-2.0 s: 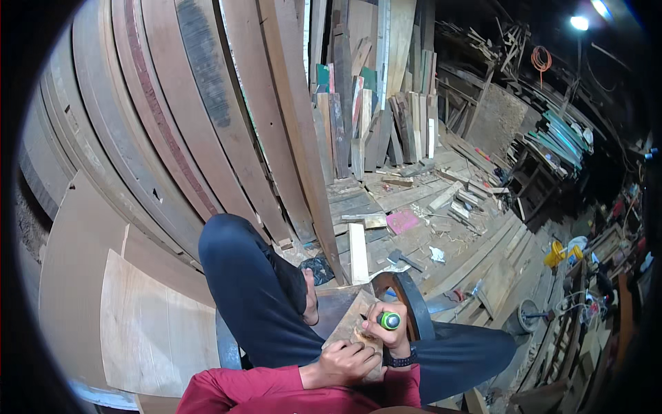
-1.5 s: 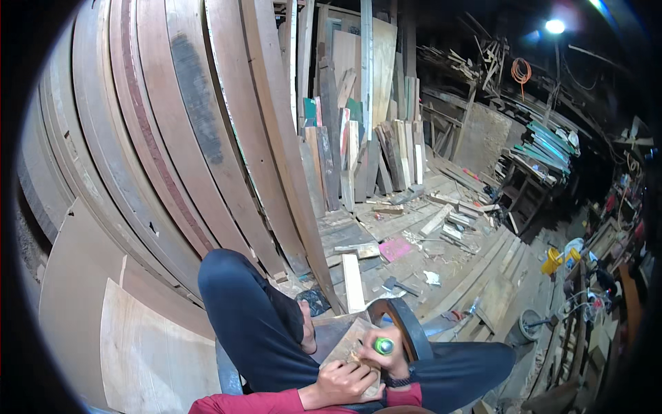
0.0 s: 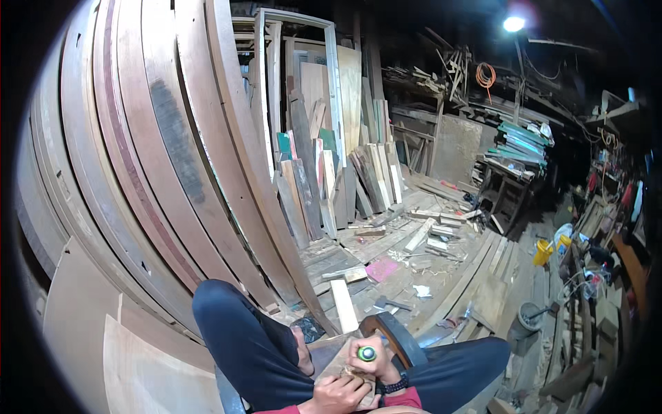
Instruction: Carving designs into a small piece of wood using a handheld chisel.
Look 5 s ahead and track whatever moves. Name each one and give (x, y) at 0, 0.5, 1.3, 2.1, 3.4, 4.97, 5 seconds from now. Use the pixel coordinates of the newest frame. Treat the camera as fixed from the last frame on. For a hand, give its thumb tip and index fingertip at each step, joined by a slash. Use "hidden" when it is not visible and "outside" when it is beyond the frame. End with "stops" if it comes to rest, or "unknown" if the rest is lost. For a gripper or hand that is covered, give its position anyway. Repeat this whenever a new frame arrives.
green-handled chisel: (365, 354) (374, 349) (381, 350) (376, 357) (346, 359) stops
left hand: (371, 394)/(367, 388) (371, 397)/(372, 387) (364, 398)/(368, 383) (364, 394)/(368, 380) (350, 395)/(359, 380) (363, 393)/(359, 386) (361, 393)/(357, 386)
right hand: (348, 361)/(357, 362) (357, 353)/(364, 355) (359, 356)/(368, 358) (353, 359)/(361, 361) (334, 363)/(343, 361) stops

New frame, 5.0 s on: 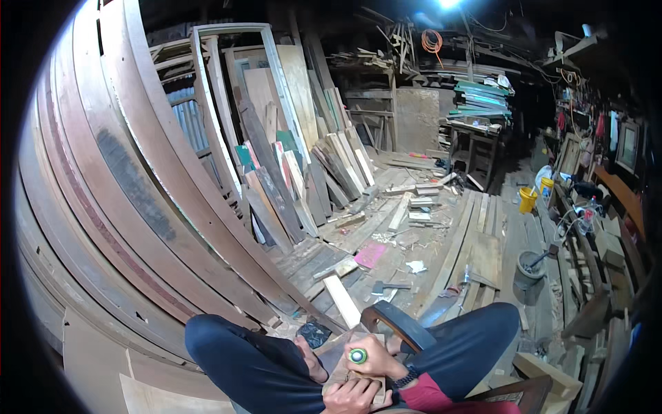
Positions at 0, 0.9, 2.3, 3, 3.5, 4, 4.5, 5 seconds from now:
green-handled chisel: (357, 356) (372, 352) (364, 346) (375, 348) (373, 347) (361, 347) (376, 338) (380, 354)
left hand: (378, 389)/(372, 383) (378, 389)/(374, 377) (383, 390)/(380, 379) (384, 389)/(380, 381) (387, 390)/(380, 381) (384, 383)/(381, 374) (385, 390)/(383, 381) (393, 387)/(381, 383)
right hand: (344, 363)/(352, 360) (356, 361)/(364, 358) (354, 357)/(360, 355) (355, 359)/(362, 356) (356, 353)/(363, 351) (353, 355)/(360, 353) (353, 348)/(357, 342) (359, 363)/(370, 361)

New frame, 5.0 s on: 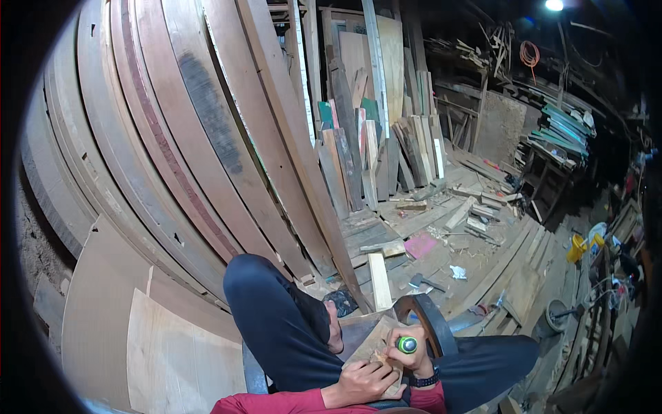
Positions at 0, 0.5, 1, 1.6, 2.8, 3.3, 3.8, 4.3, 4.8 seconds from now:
green-handled chisel: (404, 345) (405, 349) (392, 349) (407, 346) (397, 349) (394, 349) (391, 346) (401, 349) (390, 343)
left hand: (402, 381)/(394, 373) (401, 381)/(394, 373) (398, 387)/(395, 375) (403, 391)/(400, 380) (402, 393)/(399, 385) (398, 386)/(397, 382) (403, 389)/(391, 382) (390, 386)/(393, 373) (385, 386)/(388, 376)
right hand: (382, 347)/(393, 348) (384, 354)/(394, 351) (374, 352)/(384, 349) (382, 349)/(396, 349) (377, 353)/(388, 353) (370, 358)/(383, 352) (372, 351)/(383, 347) (401, 349)/(390, 352) (386, 335)/(381, 345)

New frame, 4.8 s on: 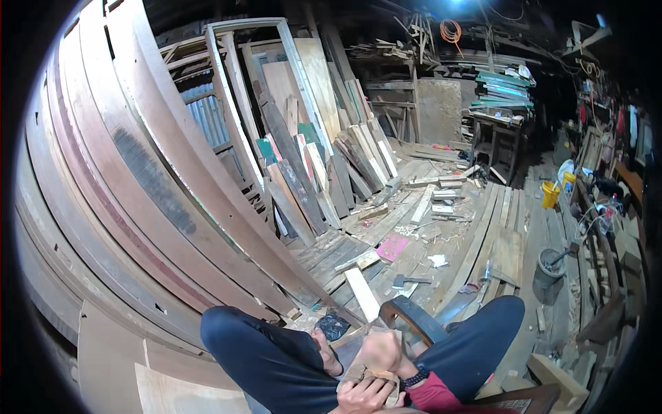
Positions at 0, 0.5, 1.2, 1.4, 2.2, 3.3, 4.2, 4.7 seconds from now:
right hand: (367, 348)/(368, 357) (383, 344)/(375, 357) (379, 339)/(373, 353) (382, 341)/(376, 355) (374, 355)/(372, 365) (375, 348)/(373, 362) (362, 353)/(367, 360) (364, 351)/(366, 362)

